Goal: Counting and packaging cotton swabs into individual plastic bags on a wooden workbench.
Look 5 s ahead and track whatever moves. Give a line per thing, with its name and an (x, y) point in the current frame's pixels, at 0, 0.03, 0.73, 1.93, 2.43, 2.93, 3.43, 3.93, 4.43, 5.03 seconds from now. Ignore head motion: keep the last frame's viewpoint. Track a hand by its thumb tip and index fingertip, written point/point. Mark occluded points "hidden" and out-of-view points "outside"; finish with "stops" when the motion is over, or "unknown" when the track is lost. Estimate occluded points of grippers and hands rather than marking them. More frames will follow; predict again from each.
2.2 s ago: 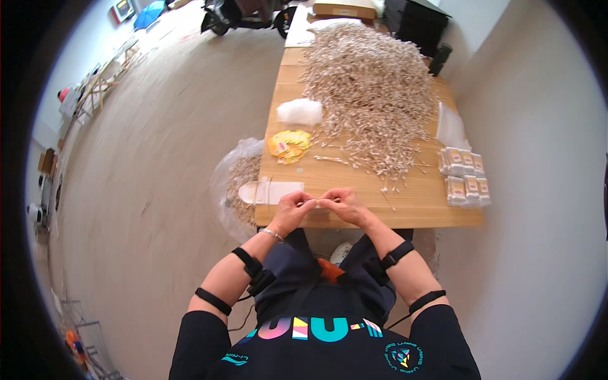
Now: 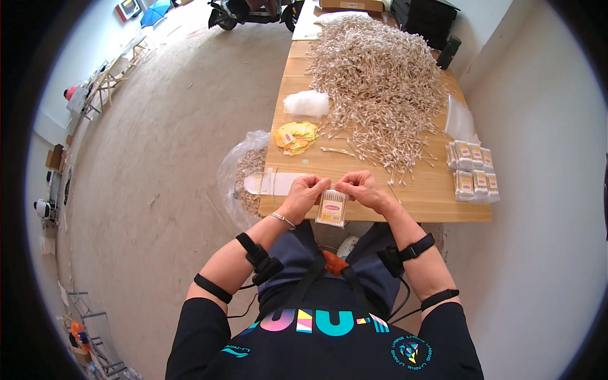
filled cotton swab packet with yellow label: (332, 207) (331, 207) (333, 203) (468, 180) stops
small empty clear plastic bag: hidden hidden hidden hidden hidden hidden hidden (322, 119) (268, 155) (259, 161)
left hand: (328, 179)/(328, 188) (328, 179)/(328, 187) (329, 206)/(339, 196) (311, 204)/(312, 195) (312, 205)/(311, 195) (319, 201)/(317, 193) (324, 204)/(321, 196) (321, 191)/(319, 187) (271, 159)/(272, 158) (259, 163)/(263, 166)
right hand: (335, 184)/(337, 191) (336, 184)/(337, 190) (337, 186)/(334, 191) (466, 193)/(464, 193) (464, 190)/(478, 201) (386, 150)/(387, 145) (323, 119)/(332, 123) (326, 117)/(328, 120) (276, 163)/(281, 163) (266, 164)/(271, 164)

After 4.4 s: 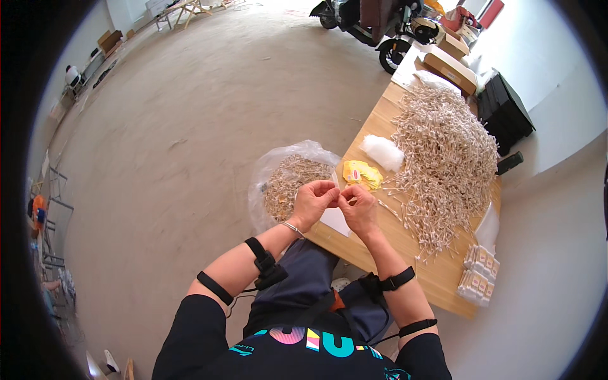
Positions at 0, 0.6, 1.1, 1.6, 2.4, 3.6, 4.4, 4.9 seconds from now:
small empty clear plastic bag: (335, 183) (323, 184) (322, 177) (315, 181) (289, 182) (294, 190) stops
left hand: (337, 189)/(336, 187) (324, 186)/(326, 190) (321, 186)/(316, 184) (317, 189)/(310, 187) (287, 185)/(287, 191) (305, 208)/(304, 214) stops
right hand: (339, 195)/(343, 197) (329, 190)/(333, 192) (333, 190)/(338, 193) (332, 194)/(336, 194) (305, 190)/(304, 190) (316, 194)/(317, 194) (317, 194)/(318, 195) (319, 194)/(322, 197)

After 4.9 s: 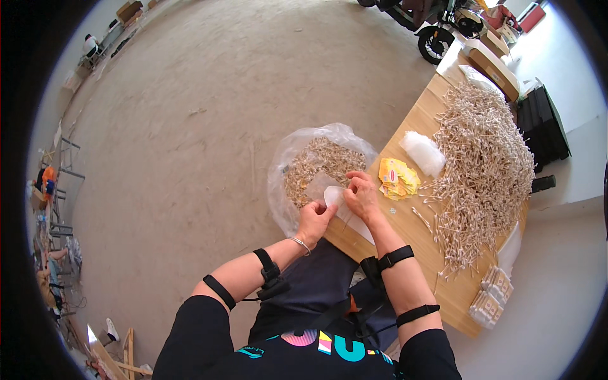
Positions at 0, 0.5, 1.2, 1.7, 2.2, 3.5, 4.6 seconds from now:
small bunch of cotton swabs: hidden hidden hidden (413, 219) (399, 244) (397, 236) (386, 232)
left hand: (336, 204)/(333, 208) (325, 199)/(311, 175) (372, 234)/(383, 214) (382, 237)/(393, 215) (389, 238)/(397, 233) (391, 237)/(401, 211) (379, 219)/(391, 200)
right hand: (347, 190)/(351, 193) (375, 200)/(375, 194) (428, 252)/(428, 249) (412, 223)/(415, 216) (427, 230)/(437, 225) (414, 234)/(414, 231) (374, 241)/(403, 222)

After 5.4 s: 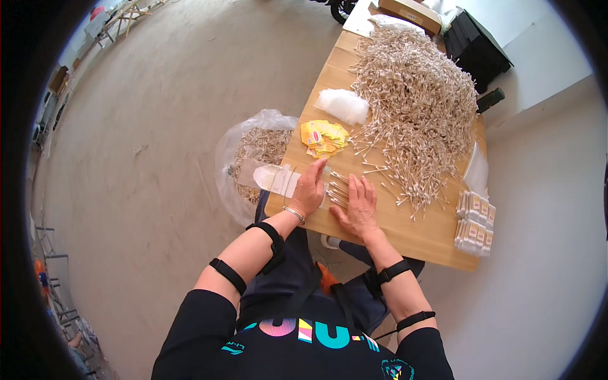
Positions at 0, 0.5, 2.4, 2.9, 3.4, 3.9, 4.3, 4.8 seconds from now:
right hand: (334, 206)/(351, 177) (361, 190)/(376, 177) (346, 184)/(345, 178) (345, 180)/(345, 169) (317, 211)/(340, 183) unknown

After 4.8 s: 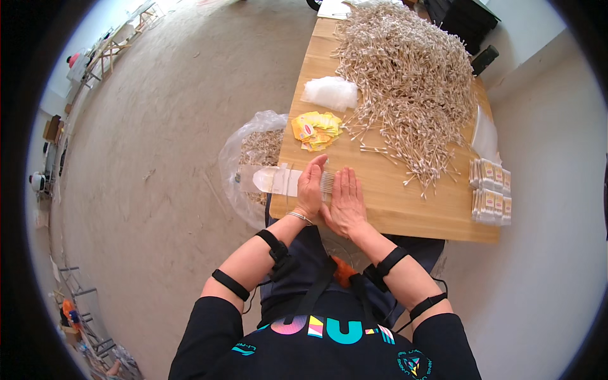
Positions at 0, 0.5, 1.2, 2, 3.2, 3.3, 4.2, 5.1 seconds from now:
right hand: (320, 205)/(340, 172) (320, 206)/(340, 172) (369, 152)/(370, 149) (345, 177)/(352, 161) (342, 194)/(354, 163) (341, 196)/(353, 165) (326, 195)/(344, 168) (325, 205)/(341, 173)

